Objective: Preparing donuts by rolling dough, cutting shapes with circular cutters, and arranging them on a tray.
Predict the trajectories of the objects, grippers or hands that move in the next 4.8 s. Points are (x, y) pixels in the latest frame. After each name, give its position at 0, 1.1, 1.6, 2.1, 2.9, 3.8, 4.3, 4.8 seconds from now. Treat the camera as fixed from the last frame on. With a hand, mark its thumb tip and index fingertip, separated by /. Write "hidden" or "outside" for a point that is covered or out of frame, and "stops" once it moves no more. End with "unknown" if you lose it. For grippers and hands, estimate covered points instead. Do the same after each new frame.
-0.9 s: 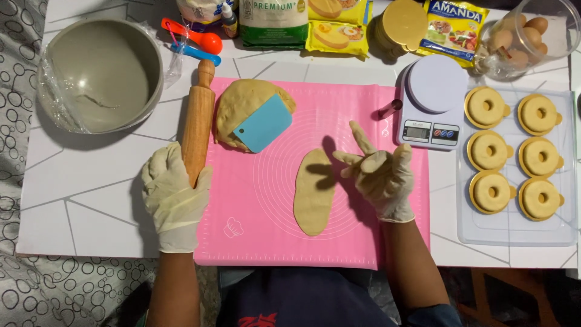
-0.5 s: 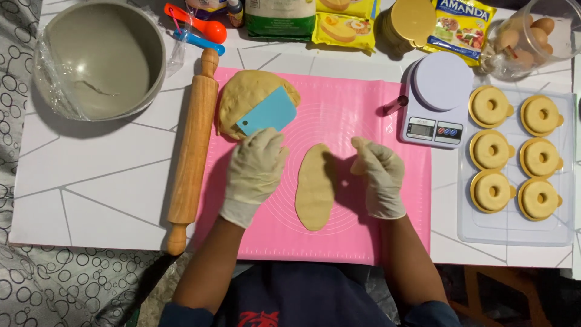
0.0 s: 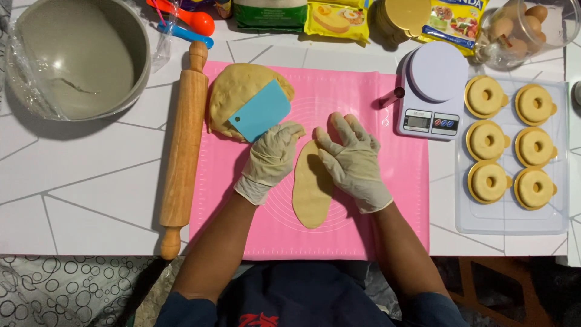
small piece of dough: (312, 184) (314, 197) (313, 201) (313, 204) (311, 200) (304, 196) (304, 198) (304, 210)
left hand: (299, 135)/(307, 129) (300, 143)/(308, 134) (301, 142)/(306, 136) (302, 143)/(305, 141) (300, 142)/(307, 134) (304, 141)/(311, 130) (306, 139)/(311, 132) (316, 128)/(317, 127)
right hand: (322, 155)/(317, 133) (328, 163)/(315, 151) (321, 168)/(310, 163) (315, 179)/(312, 175) (315, 178)/(304, 168) (298, 211)/(304, 172) (303, 209)/(311, 175) (296, 227)/(300, 192)

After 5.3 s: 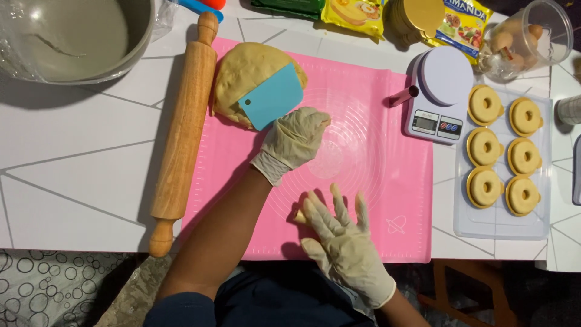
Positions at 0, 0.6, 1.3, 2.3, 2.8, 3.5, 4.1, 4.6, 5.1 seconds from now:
small piece of dough: (309, 219) (325, 217) (352, 179) (395, 172) (370, 148) (364, 177) (388, 154) (392, 167) (395, 150)
right hand: (307, 241)/(306, 203) (322, 219)/(321, 202) (325, 211)/(343, 164) (372, 171)/(382, 158) (354, 169)/(360, 128) (350, 171)/(360, 178) (384, 142)/(375, 127) (406, 131)/(391, 176) (406, 132)/(390, 106)

